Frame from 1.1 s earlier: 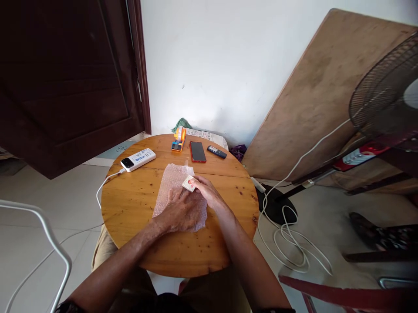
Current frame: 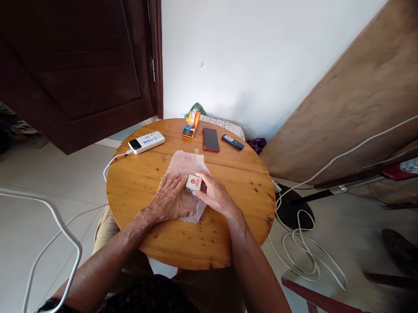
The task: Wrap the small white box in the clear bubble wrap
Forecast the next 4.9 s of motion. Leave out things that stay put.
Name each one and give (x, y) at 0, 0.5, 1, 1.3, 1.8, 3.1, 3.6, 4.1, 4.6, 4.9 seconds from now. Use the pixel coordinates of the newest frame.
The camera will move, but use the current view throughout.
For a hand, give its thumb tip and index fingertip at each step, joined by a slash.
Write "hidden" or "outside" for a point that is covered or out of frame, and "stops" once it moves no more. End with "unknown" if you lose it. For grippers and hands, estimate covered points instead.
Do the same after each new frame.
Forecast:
clear bubble wrap sheet: (186, 185) (185, 186) (188, 187) (188, 187) (190, 188) (190, 189) (190, 184) (194, 176) stops
left hand: (192, 214)/(188, 177) (189, 206)/(187, 175) (187, 204)/(187, 176) (186, 205)/(188, 177) (186, 207)/(187, 180) (175, 216)/(180, 218) (177, 208)/(180, 213) (183, 174)/(184, 175) (194, 181)/(191, 176) (191, 183)/(190, 185)
right hand: (197, 192)/(192, 175) (197, 193)/(193, 174) (208, 197)/(203, 179) (210, 186)/(203, 176) (210, 181)/(203, 173) (198, 191)/(194, 177) (199, 188)/(196, 175) (205, 188)/(202, 180) (206, 181)/(201, 180) (203, 184)/(201, 186)

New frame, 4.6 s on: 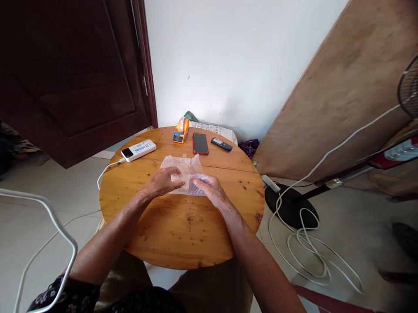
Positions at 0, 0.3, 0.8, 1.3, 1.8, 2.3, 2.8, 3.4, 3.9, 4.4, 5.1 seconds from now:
clear bubble wrap sheet: (184, 177) (184, 179) (185, 181) (185, 181) (185, 179) (183, 178) (181, 177) (184, 176) (188, 176) (189, 179) (191, 181)
left hand: (183, 182)/(180, 178) (180, 184)/(180, 186) (180, 186)/(181, 184) (182, 186)/(182, 184) (183, 185)/(183, 182) (170, 180)/(172, 176) (161, 186)/(158, 183) (168, 184)/(168, 181) (177, 188)/(179, 190) (178, 191)/(182, 194) (179, 192)/(186, 190)
right hand: (193, 181)/(190, 180) (191, 184)/(190, 186) (193, 186)/(198, 190) (196, 186)/(203, 189) (185, 189)/(181, 192) (179, 193)/(175, 188) (180, 192)/(175, 190) (178, 192)/(176, 191) (182, 193)/(178, 178) (197, 192)/(189, 181) (198, 187)/(208, 176)

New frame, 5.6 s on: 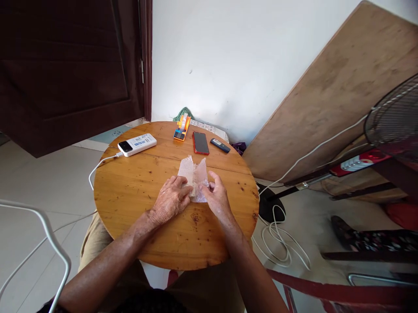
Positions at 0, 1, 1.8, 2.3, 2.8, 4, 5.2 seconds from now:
small white box with red print: (192, 188) hidden hidden hidden hidden hidden (186, 195)
clear bubble wrap sheet: (194, 180) (189, 178) (188, 176) (190, 177) (190, 177) (190, 174) (186, 195)
left hand: (185, 193)/(192, 191) (187, 192)/(191, 178) (186, 188)/(187, 187) (184, 189)/(188, 188) (186, 190)/(195, 185) (184, 190)/(193, 188) (184, 200)/(187, 187)
right hand: (200, 185)/(205, 172) (193, 192)/(190, 174) (194, 193)/(189, 171) (200, 180)/(194, 168) (196, 180)/(190, 170) (191, 163)/(194, 163) (194, 204)/(186, 204)

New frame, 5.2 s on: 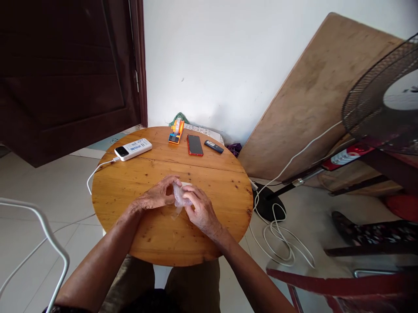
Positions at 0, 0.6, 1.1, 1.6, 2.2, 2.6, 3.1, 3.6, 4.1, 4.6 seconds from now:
left hand: (179, 199)/(182, 187) (182, 189)/(181, 187) (184, 187)/(186, 185) (186, 193)/(187, 185) (186, 194)/(186, 188) (181, 188)/(182, 186) (181, 186)/(180, 188) (179, 185)/(178, 189) stops
right hand: (189, 202)/(181, 202) (185, 192)/(184, 187) (184, 193)/(185, 178) (190, 187)/(187, 183) (186, 177)/(185, 183) (183, 179)/(182, 183) (184, 182)/(180, 186) (184, 186)/(177, 189) (183, 190)/(176, 191) (185, 193)/(178, 194)

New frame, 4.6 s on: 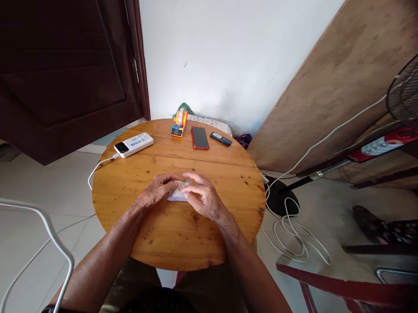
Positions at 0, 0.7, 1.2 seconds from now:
left hand: (179, 184)/(181, 184) (183, 186)/(183, 182) (178, 181)/(178, 175)
right hand: (188, 192)/(180, 194) (186, 198)/(182, 176) (185, 198)/(183, 174)

